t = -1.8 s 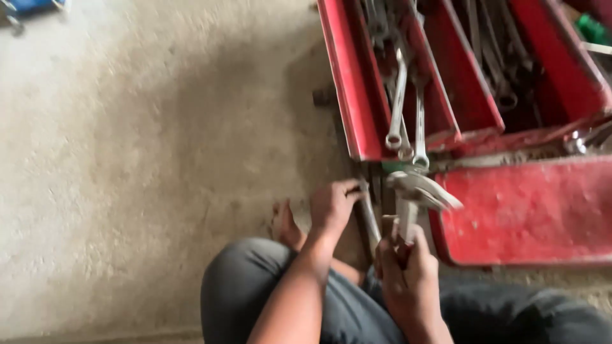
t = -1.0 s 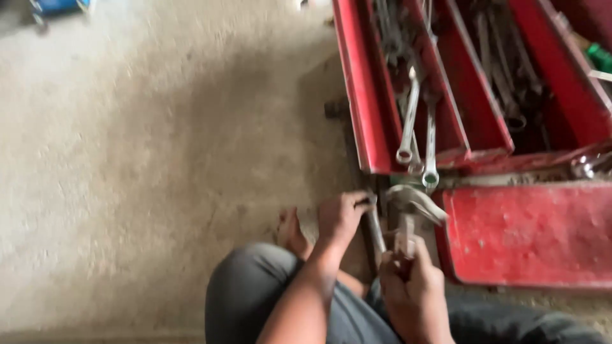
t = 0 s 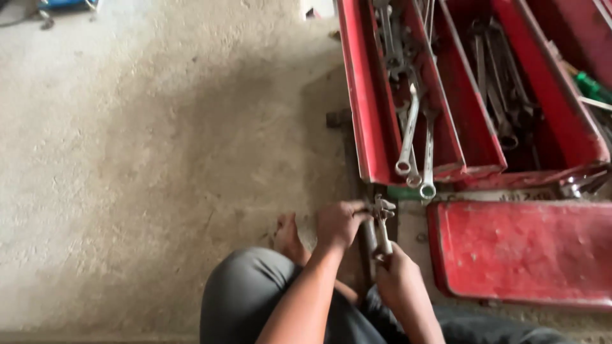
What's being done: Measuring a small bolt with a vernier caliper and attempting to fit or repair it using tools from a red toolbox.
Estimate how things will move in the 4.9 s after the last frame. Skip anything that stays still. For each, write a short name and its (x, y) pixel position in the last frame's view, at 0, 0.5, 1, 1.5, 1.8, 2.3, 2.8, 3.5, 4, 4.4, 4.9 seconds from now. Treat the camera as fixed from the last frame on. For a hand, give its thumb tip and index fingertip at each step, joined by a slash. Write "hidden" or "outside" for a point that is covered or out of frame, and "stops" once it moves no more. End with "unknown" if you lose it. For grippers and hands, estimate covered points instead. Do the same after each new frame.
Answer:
red-handled locking pliers: (383, 239) (426, 246) (435, 255) (443, 266) (446, 267) (446, 268) (446, 268) (441, 268) (434, 268) (393, 260) (405, 242)
small dark bolt: (364, 211) (368, 208) (368, 205) (352, 198) (354, 200) (356, 205) (360, 207) (362, 209) (363, 209) (366, 205) (368, 206)
left hand: (374, 218)/(370, 207) (374, 217)/(370, 205) (373, 213)/(369, 203) (360, 203)/(360, 198) (361, 204)/(359, 197) (364, 211)/(363, 203) (364, 212)/(365, 203) (366, 213)/(366, 204) (367, 214)/(367, 204) (369, 212)/(369, 202) (372, 209)/(371, 202)
right hand: (390, 265)/(390, 255) (388, 264)/(387, 264) (412, 275)/(408, 271) (420, 283)/(415, 279) (424, 283)/(419, 280) (425, 281)/(421, 274) (426, 280)/(422, 275) (422, 281)/(418, 277) (416, 282)/(412, 283) (382, 277)/(383, 281) (392, 272)/(388, 268)

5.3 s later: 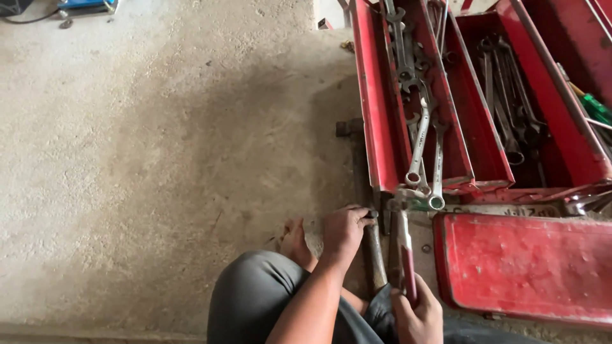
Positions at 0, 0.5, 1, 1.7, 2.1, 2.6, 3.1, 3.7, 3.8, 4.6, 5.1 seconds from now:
red-handled locking pliers: (405, 250) (388, 250) (403, 261) (391, 247) (394, 252) (408, 262) (427, 265) (407, 266) (404, 261) (433, 260) (427, 256)
right hand: (392, 292)/(394, 281) (384, 290)/(383, 283) (387, 301)/(385, 290) (391, 288)/(389, 281) (387, 289)/(387, 286) (384, 299)/(382, 291) (388, 306)/(386, 295) (391, 302)/(392, 293) (385, 297)/(386, 292) (407, 295)/(406, 290) (405, 292)/(406, 293)

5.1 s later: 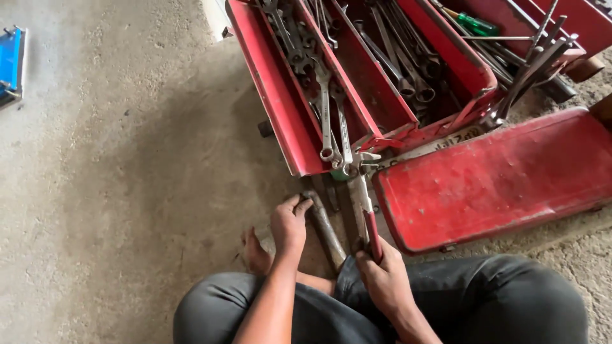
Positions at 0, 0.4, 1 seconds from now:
red-handled locking pliers: (367, 212) (373, 213) (384, 212)
left hand: (310, 200)/(308, 194) (313, 191)/(309, 188) (322, 189)/(318, 180)
right hand: (358, 253)/(358, 255) (362, 254)/(361, 255) (373, 257)/(369, 254)

